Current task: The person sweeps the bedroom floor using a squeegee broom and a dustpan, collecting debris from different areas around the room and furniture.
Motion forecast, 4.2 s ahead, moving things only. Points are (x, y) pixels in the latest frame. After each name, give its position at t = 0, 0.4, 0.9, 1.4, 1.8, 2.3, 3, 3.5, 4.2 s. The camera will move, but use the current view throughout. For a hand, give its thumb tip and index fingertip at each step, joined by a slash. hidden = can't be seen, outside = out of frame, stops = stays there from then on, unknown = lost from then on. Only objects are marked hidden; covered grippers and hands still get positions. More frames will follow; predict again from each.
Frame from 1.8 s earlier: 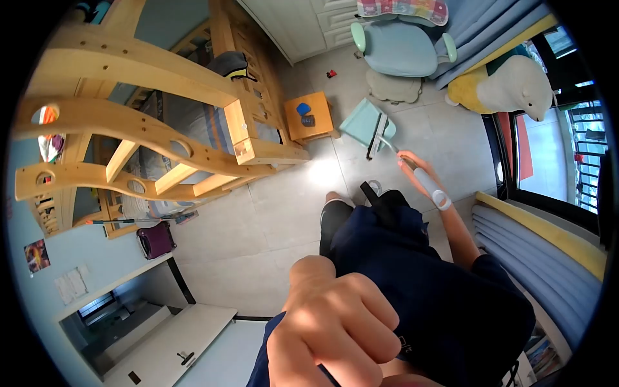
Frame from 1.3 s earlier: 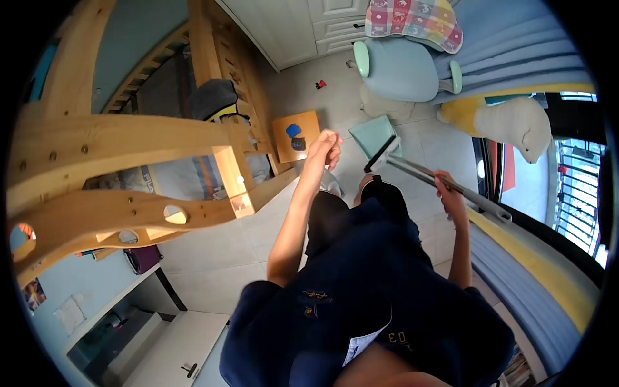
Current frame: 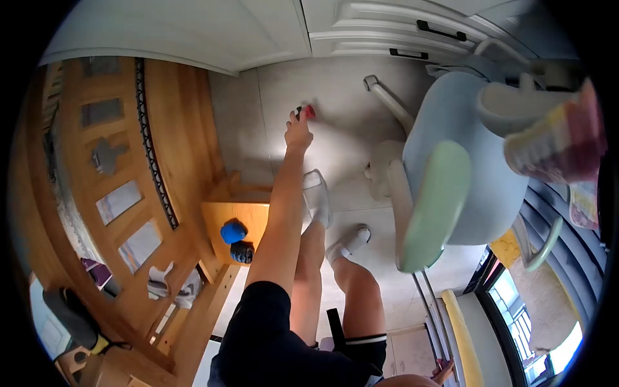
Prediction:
mint green long-handled dustpan: (434, 258) (417, 250) (415, 260) (418, 321) outside outside (387, 370) (326, 358) (142, 144)
gray squeegee broom: hidden (414, 257) (407, 265) (407, 338) outside outside outside (21, 229) (95, 8)
small red and black toy: (307, 112) (324, 129) (208, 245) (216, 247) stops
left hand: (306, 134)/(303, 110) (325, 135)/(321, 126) (214, 240)/(203, 243) (292, 290)/(282, 278) unknown
right hand: (454, 357)/(446, 361) (455, 358)/(446, 360) (453, 349)/(446, 353) (454, 379)/(452, 381) outside outside (409, 376)/(417, 355) (428, 384)/(431, 367) (354, 364)/(360, 325)

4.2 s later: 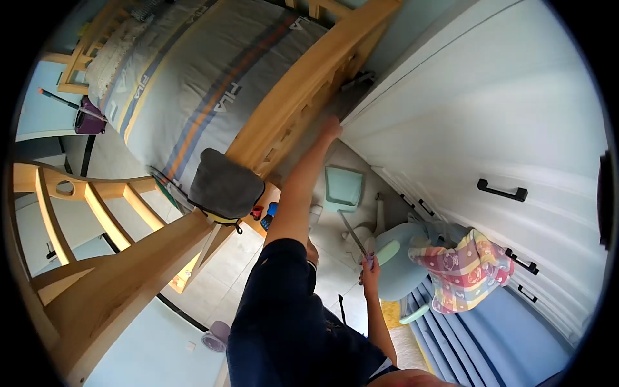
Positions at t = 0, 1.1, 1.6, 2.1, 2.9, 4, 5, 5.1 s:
mint green long-handled dustpan: (343, 189) (346, 244) (330, 308) (317, 336) (303, 342) (192, 302) (76, 207) (79, 198)
gray squeegee broom: (359, 81) (331, 141) (341, 211) (337, 260) (307, 352) (178, 321) (72, 208) (73, 202)
left hand: (338, 126)/(336, 126) (319, 183)/(317, 178) (318, 254)/(314, 255) (296, 296)/(293, 292) (274, 367)/(270, 367) (172, 337)/(175, 338) (63, 235)/(66, 241) (59, 225)/(61, 230)
right hand: (365, 261)/(365, 257) (355, 317)/(361, 309) (325, 365)/(330, 359) (311, 373)/(317, 369) (301, 358)/(305, 357) (200, 312)/(201, 318) (81, 215)/(87, 221) (83, 205)/(88, 210)

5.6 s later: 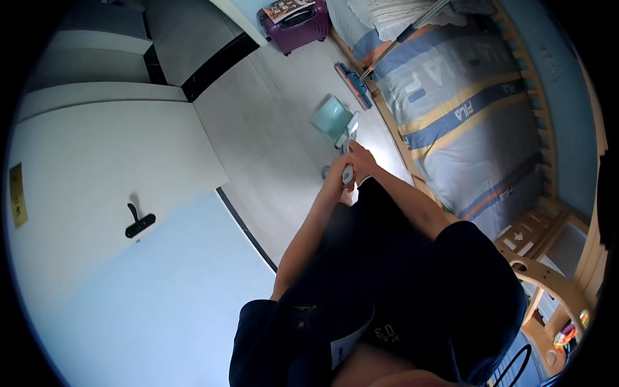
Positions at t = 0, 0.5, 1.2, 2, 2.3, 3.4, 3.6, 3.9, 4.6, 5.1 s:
mint green long-handled dustpan: (333, 118) (307, 66) (321, 97) hidden hidden hidden hidden hidden hidden hidden
gray squeegee broom: (348, 131) (306, 67) (317, 94) hidden hidden hidden hidden hidden hidden hidden
left hand: (350, 157)/(354, 169) (321, 76)/(322, 79) (303, 100)/(308, 102) (476, 327)/(474, 327) (513, 346)/(515, 346) (538, 344)/(539, 342) (537, 346)/(539, 344) (540, 344)/(542, 341) (560, 336)/(561, 331) unknown
right hand: (347, 154)/(349, 145) (323, 95)/(319, 87) (352, 220)/(352, 205) (426, 328)/(430, 323) (448, 349)/(450, 343) (475, 349)/(474, 348) (482, 345)/(480, 343) (515, 332)/(514, 331) (566, 338)/(566, 336) (537, 342)/(537, 341)

